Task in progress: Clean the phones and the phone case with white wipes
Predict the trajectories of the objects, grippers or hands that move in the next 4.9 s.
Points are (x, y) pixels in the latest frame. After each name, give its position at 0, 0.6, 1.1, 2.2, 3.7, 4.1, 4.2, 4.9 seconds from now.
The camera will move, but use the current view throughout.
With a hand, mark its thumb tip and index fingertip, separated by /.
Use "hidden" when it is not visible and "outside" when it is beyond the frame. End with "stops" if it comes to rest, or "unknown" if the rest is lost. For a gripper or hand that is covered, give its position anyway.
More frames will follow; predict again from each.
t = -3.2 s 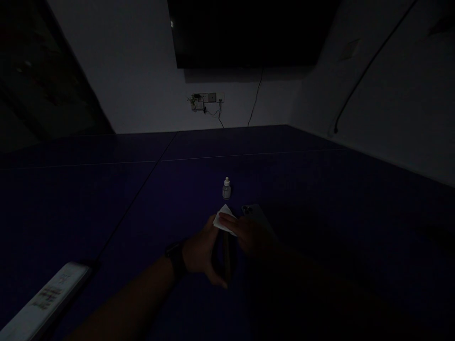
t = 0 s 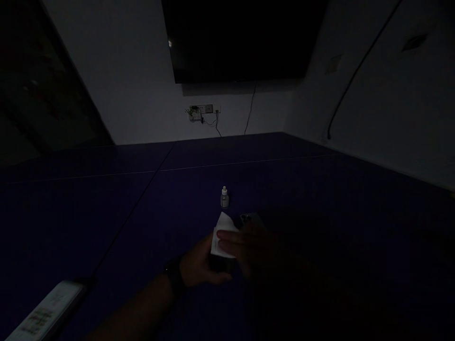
white wipe: (224, 235) (226, 224) (225, 230) (225, 238) (227, 222) (227, 223) (226, 233) (224, 224)
patterned phone case: (225, 260) (229, 250) (224, 254) hidden (230, 250) (229, 248) (226, 258) (229, 247)
right hand: (238, 263)/(220, 249) (238, 235)/(220, 229) (238, 256)/(219, 241) (239, 265)/(221, 249) (239, 234)/(221, 222) (238, 233)/(222, 226) (239, 257)/(220, 244) (232, 227)/(219, 225)

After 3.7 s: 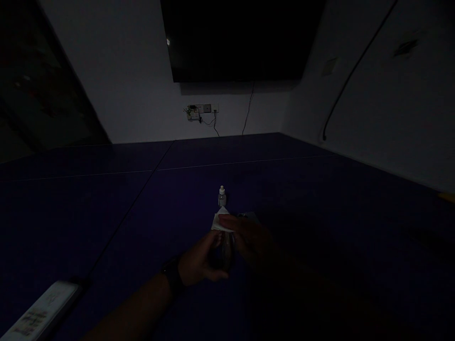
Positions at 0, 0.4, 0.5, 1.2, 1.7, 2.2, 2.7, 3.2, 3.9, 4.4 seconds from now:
white wipe: (223, 221) (224, 221) (223, 231) (220, 223) (221, 250) (224, 220) (224, 222) (221, 235) (223, 217) (223, 224)
patterned phone case: (226, 248) (226, 247) (222, 256) (225, 246) (226, 248) (226, 250) (224, 251) (220, 260) (222, 253) (226, 263)
right hand: (235, 233)/(218, 221) (234, 232)/(219, 225) (236, 255)/(217, 243) (229, 226)/(216, 224) (234, 290)/(214, 271) (236, 237)/(218, 222) (236, 237)/(218, 228) (233, 258)/(214, 248) (234, 233)/(216, 218) (231, 238)/(213, 222)

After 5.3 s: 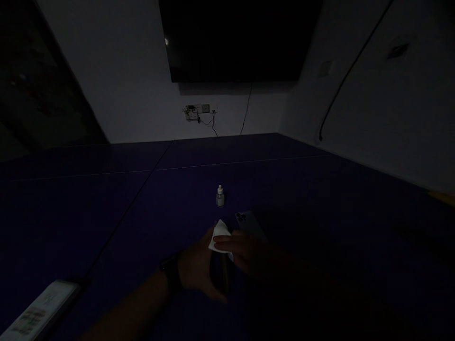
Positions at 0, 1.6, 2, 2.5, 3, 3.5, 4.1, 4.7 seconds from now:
white wipe: (220, 238) (220, 242) (222, 270) (224, 259) (224, 252) (224, 253) (224, 246) (223, 264)
patterned phone case: (225, 262) (223, 265) (224, 250) (224, 268) stops
right hand: (234, 255)/(211, 251) (234, 263)/(209, 253) (235, 301)/(211, 292) (232, 281)/(216, 259) (230, 269)/(213, 251) (229, 265)/(212, 250) (230, 261)/(213, 242) (229, 276)/(212, 263)

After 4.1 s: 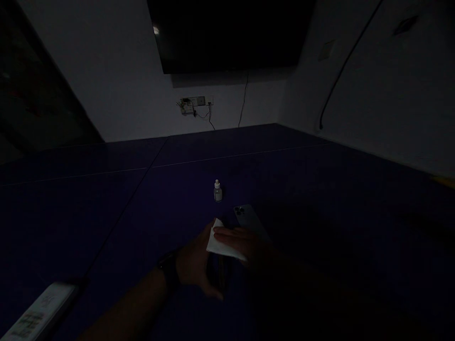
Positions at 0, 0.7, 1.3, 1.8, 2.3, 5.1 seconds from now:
white wipe: (222, 242) (221, 259) (222, 244) (216, 270) (226, 247) (221, 269)
right hand: (228, 256)/(210, 238) (227, 272)/(210, 259) (229, 261)/(211, 242) (226, 293)/(206, 271) (227, 283)/(220, 243) (232, 283)/(208, 278)

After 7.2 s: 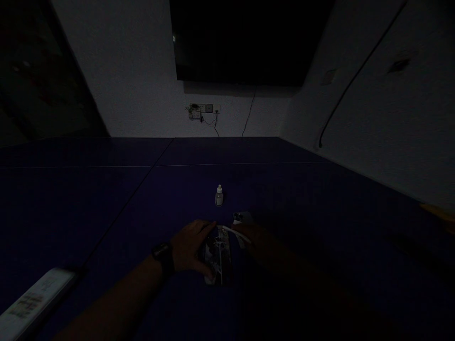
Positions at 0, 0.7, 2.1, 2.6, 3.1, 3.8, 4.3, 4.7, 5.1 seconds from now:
white wipe: (237, 235) (241, 222) (225, 225) (223, 232) (222, 234) (217, 222) (214, 222) (213, 222) (217, 237)
patterned phone case: (218, 255) (209, 231) (208, 229) (208, 229) (206, 229) (207, 230) (205, 230) stops
left hand: (213, 280)/(218, 223) (212, 245)/(199, 219) (203, 247)/(199, 224) (203, 248)/(199, 224) (204, 248)/(199, 224) (203, 249)/(199, 224) (203, 248)/(199, 223) (202, 249)/(199, 223) (199, 247)/(191, 223)
right hand: (241, 238)/(228, 230) (246, 232)/(233, 221) (231, 236)/(217, 230) (230, 243)/(216, 233) (229, 243)/(215, 235) (225, 230)/(213, 222) (223, 232)/(210, 225) (222, 230)/(210, 224) (226, 252)/(211, 237)

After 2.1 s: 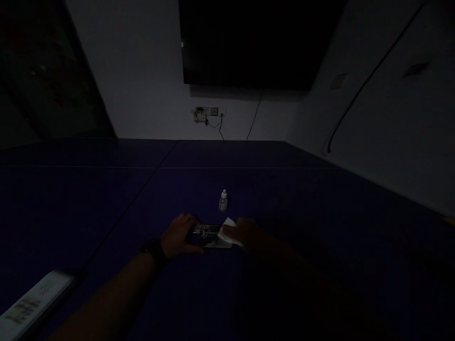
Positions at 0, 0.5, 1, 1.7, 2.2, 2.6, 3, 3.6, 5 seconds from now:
white wipe: (229, 232) (227, 239) (225, 241) (220, 228) (217, 228) (217, 228) (220, 244) (213, 232) (197, 235)
patterned phone case: (211, 236) (211, 235) (209, 235) (211, 236) (208, 236) (207, 236) (205, 236) (202, 237) (194, 236)
left hand: (206, 255)/(202, 229) (206, 256)/(202, 229) (206, 256)/(202, 229) (205, 256)/(202, 230) (206, 256)/(202, 229) (205, 256)/(202, 228) (201, 254)/(194, 228) (196, 257)/(193, 229) (197, 258)/(192, 228)
right hand: (235, 244)/(221, 236) (234, 252)/(220, 240) (232, 252)/(218, 241) (229, 237)/(216, 228) (227, 239)/(213, 231) (226, 237)/(213, 230) (230, 261)/(214, 244) (217, 238)/(209, 233) (200, 243)/(192, 240)

